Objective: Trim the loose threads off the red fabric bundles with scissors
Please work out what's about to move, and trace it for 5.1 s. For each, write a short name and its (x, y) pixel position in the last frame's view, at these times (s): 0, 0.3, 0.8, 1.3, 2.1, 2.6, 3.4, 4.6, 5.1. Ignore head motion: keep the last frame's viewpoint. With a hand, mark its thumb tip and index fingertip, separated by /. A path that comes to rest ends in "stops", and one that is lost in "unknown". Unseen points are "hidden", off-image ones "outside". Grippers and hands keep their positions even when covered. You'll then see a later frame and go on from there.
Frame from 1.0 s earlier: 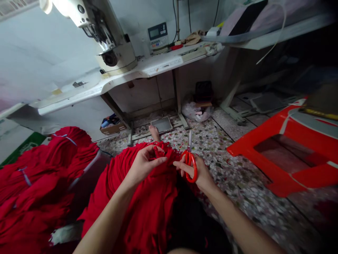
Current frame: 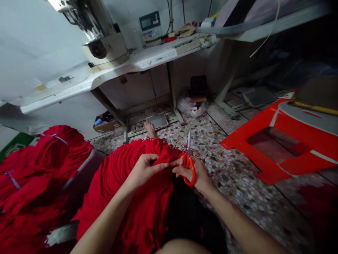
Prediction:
red-handled scissors: (188, 163) (189, 161) (192, 155) (193, 178) (190, 191) (188, 196) (173, 186) (186, 170) (192, 183)
left hand: (169, 165)/(166, 168) (176, 174)/(172, 178) (176, 179)/(171, 185) (172, 168)/(172, 170) (175, 175)/(173, 177) (179, 184)/(177, 186) (151, 174)/(151, 178) (172, 175)/(166, 175) (170, 171)/(168, 174)
right hand: (171, 169)/(180, 167) (173, 165)/(183, 166) (176, 159)/(185, 162) (182, 180)/(187, 180) (179, 199)/(190, 199) (177, 201)/(187, 200) (156, 195)/(165, 194) (170, 177)/(181, 173) (180, 184)/(186, 187)

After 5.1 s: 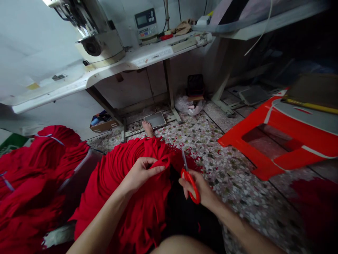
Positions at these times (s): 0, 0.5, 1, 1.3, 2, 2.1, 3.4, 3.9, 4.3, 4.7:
red-handled scissors: (189, 179) (186, 193) (187, 196) (183, 194) (185, 185) (184, 184) (185, 190) (183, 187) (184, 192) (186, 190)
left hand: (167, 168)/(165, 171) (170, 171)/(169, 174) (172, 176)/(170, 181) (175, 180)/(174, 183) (150, 156)/(145, 161) (152, 155)/(146, 160) (168, 168)/(167, 170) (169, 168)/(168, 173) (172, 171)/(170, 174) (173, 189)/(173, 192)
right hand: (177, 180)/(183, 183) (173, 193)/(179, 195) (175, 198)/(182, 200) (172, 199)/(180, 197) (173, 187)/(182, 191) (172, 186)/(181, 190) (173, 191)/(180, 192) (170, 190)/(182, 192) (173, 194)/(182, 193) (173, 195)/(185, 196)

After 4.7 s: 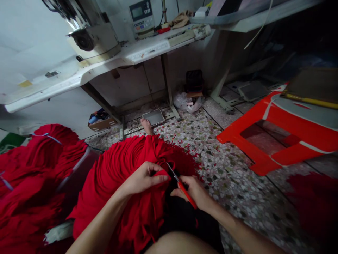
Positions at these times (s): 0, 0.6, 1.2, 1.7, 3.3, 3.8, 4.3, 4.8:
red-handled scissors: (183, 188) (184, 182) (186, 195) (181, 190) (187, 185) (172, 157) (165, 145) (157, 133)
left hand: (169, 188)/(169, 190) (150, 153)/(145, 157) (158, 167)/(157, 170) (163, 173)/(162, 177) (149, 161)/(147, 165) (149, 162)/(149, 158) (145, 162)/(143, 160) (153, 189)/(153, 187)
right hand: (170, 192)/(182, 193) (172, 181)/(181, 187) (174, 196)/(182, 197) (169, 193)/(176, 194) (174, 185)/(184, 190) (160, 159)/(169, 160) unknown

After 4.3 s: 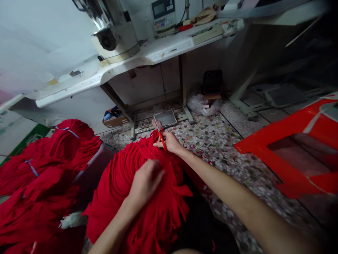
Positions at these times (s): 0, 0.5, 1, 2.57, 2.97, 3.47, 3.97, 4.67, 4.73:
red-handled scissors: (182, 152) (175, 139) (153, 157) (209, 196) (203, 197) (207, 204) (209, 207) (203, 194) (203, 192)
bundle of red fabric pieces: (137, 194) (135, 198) (136, 203) (140, 197) (140, 197) (142, 198) (143, 200) (140, 200) (140, 200)
left hand: (161, 170)/(159, 167) (168, 201)/(168, 199) (179, 227)/(175, 218) (178, 172)/(177, 172) (185, 175)/(183, 178) (190, 181)/(185, 187) (193, 203)/(189, 205) (157, 158)/(152, 161) (156, 158)/(152, 160)

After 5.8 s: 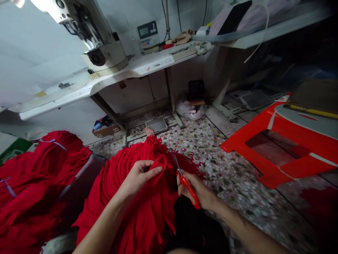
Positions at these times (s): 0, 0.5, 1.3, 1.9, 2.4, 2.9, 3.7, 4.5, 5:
red-handled scissors: (186, 184) (185, 195) (189, 199) (187, 190) (189, 185) (192, 201) (191, 202) (195, 194) (187, 189)
left hand: (164, 168)/(163, 173) (167, 172)/(166, 176) (176, 186)/(173, 192) (149, 167)/(146, 171) (157, 167)/(154, 166) (166, 172)/(167, 176) (172, 183)/(170, 186) (164, 218)/(169, 215) (150, 162)/(146, 162)
right hand: (175, 186)/(180, 187) (171, 197)/(179, 198) (175, 204)/(188, 206) (174, 191)/(184, 196) (176, 184)/(186, 192) (180, 201)/(184, 201) (178, 203)/(186, 207) (182, 192)/(191, 199) (175, 188)/(185, 195)

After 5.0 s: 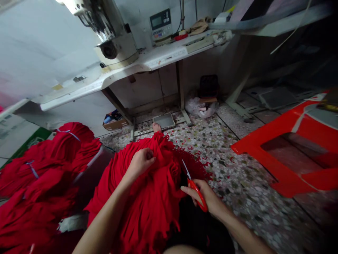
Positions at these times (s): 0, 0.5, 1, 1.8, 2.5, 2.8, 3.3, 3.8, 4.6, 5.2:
red-handled scissors: (194, 189) (199, 194) (202, 202) (200, 203) (197, 197) (199, 202) (195, 200) (194, 197) (194, 187) (200, 182)
left hand: (157, 159)/(153, 158) (171, 169)/(166, 166) (177, 173)/(175, 177) (180, 181)/(178, 185) (179, 175)/(178, 179) (181, 177)/(179, 182) (181, 178)/(178, 185) (184, 184)/(182, 188) (157, 155)/(151, 156) (153, 150)/(150, 147)
right hand: (182, 187)/(191, 195) (186, 194)/(195, 198) (189, 200)/(193, 204) (187, 204)/(194, 207) (185, 197)/(191, 200) (185, 200)/(190, 201) (183, 204)/(193, 204) (182, 204)/(194, 205) (181, 186)/(190, 193) (188, 178)/(197, 192)

